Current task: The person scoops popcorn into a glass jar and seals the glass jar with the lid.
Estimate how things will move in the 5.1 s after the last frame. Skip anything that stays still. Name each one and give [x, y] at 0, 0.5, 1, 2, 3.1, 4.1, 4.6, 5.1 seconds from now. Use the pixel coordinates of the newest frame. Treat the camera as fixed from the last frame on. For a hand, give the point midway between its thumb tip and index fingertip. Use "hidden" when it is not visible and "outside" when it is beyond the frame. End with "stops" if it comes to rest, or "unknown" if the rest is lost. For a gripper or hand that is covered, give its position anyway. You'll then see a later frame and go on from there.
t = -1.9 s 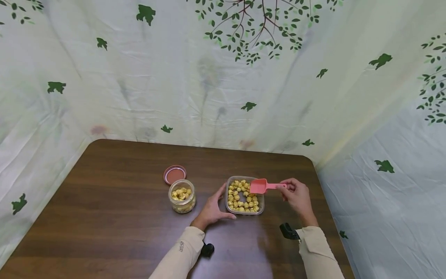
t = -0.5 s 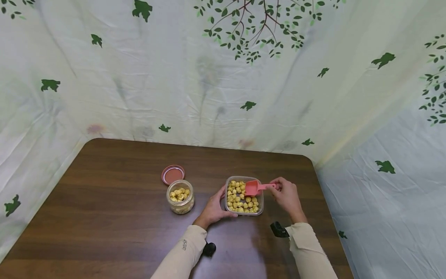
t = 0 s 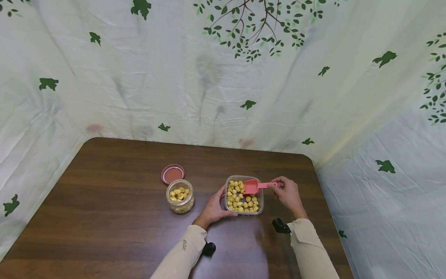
pink plastic scoop: [256, 186] [253, 186] [249, 186] [247, 189] [252, 189] [254, 183] [254, 179] [248, 174]
scoopful of popcorn: hidden hidden hidden [238, 189] [240, 188] [242, 182] [240, 178] [234, 172]
right hand: [263, 184] [261, 183] [257, 184] [255, 188] [260, 190] [264, 185] [264, 181] [258, 175]

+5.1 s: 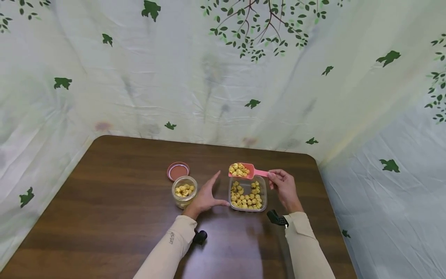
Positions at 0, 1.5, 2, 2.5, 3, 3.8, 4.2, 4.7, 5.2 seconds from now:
pink plastic scoop: [252, 171] [227, 167] [220, 170] [216, 173] [211, 178] [207, 180] stops
scoopful of popcorn: [238, 170] [213, 167] [207, 171] [202, 175] [198, 180] [195, 183] [191, 184] hidden hidden
left hand: [219, 187] [184, 168] [178, 178] [177, 186] stops
right hand: [262, 172] [238, 165] [231, 168] [227, 171] [222, 174] [217, 176] stops

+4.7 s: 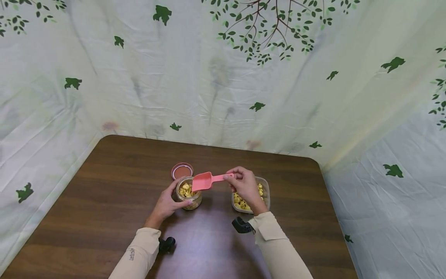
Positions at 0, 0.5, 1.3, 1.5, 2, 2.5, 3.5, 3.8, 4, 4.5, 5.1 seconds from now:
pink plastic scoop: [208, 181] [210, 179] [225, 176] [230, 175] [243, 172] [254, 175] [267, 184] [268, 186] [268, 188] [268, 192] [268, 194]
left hand: [183, 190] [182, 188] [184, 180] [187, 176] [195, 172] [209, 171] [229, 184] [230, 189] [230, 192] [232, 196] [233, 196]
right hand: [219, 175] [221, 174] [237, 173] [242, 172] [256, 172] [266, 174] [279, 182] [280, 184] [279, 184] [277, 187] [276, 189]

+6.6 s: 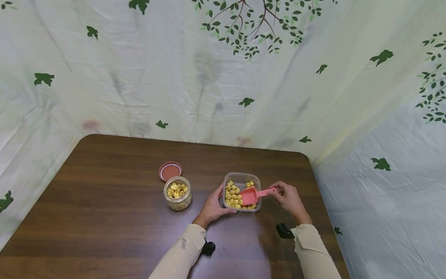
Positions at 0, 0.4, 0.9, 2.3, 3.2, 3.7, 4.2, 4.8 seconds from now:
pink plastic scoop: [254, 195] [253, 196] [250, 196] [245, 198] [245, 199] [246, 199] stops
right hand: [262, 190] [262, 192] [259, 193] [254, 197] [255, 199] [255, 199] [257, 198] [259, 198]

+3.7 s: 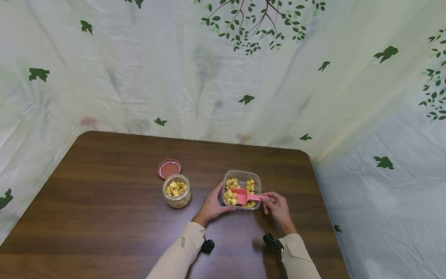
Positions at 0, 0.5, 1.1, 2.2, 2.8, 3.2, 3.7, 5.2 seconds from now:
pink plastic scoop: [245, 197] [246, 196] [248, 195] [255, 189] [255, 183] [252, 179] [248, 173] [211, 172]
scoopful of popcorn: [231, 197] [231, 196] [232, 195] [239, 187] [239, 182] [238, 178] [232, 172] [196, 174]
left hand: [224, 193] [224, 193] [224, 193] [225, 195] [219, 195] [215, 190] [213, 175] [169, 182]
right hand: [255, 196] [256, 196] [258, 196] [266, 191] [266, 186] [265, 181] [260, 175] [225, 169]

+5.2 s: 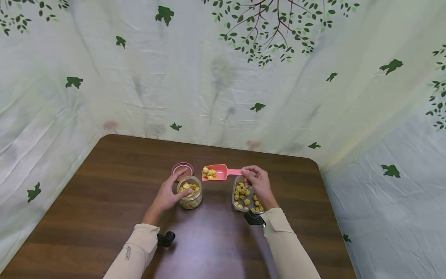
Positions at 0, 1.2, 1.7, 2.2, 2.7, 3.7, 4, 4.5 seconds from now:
pink plastic scoop: [223, 172] [212, 179] [209, 179] [208, 178] [210, 177] [222, 174] [229, 172] [242, 171]
scoopful of popcorn: [209, 174] [197, 182] [195, 184] hidden hidden hidden hidden hidden
left hand: [184, 179] [182, 188] [182, 189] [182, 189] [182, 189] [181, 188] [183, 184] [192, 175]
right hand: [236, 170] [223, 174] [220, 174] [218, 173] [220, 172] [233, 170] [240, 169] [254, 170]

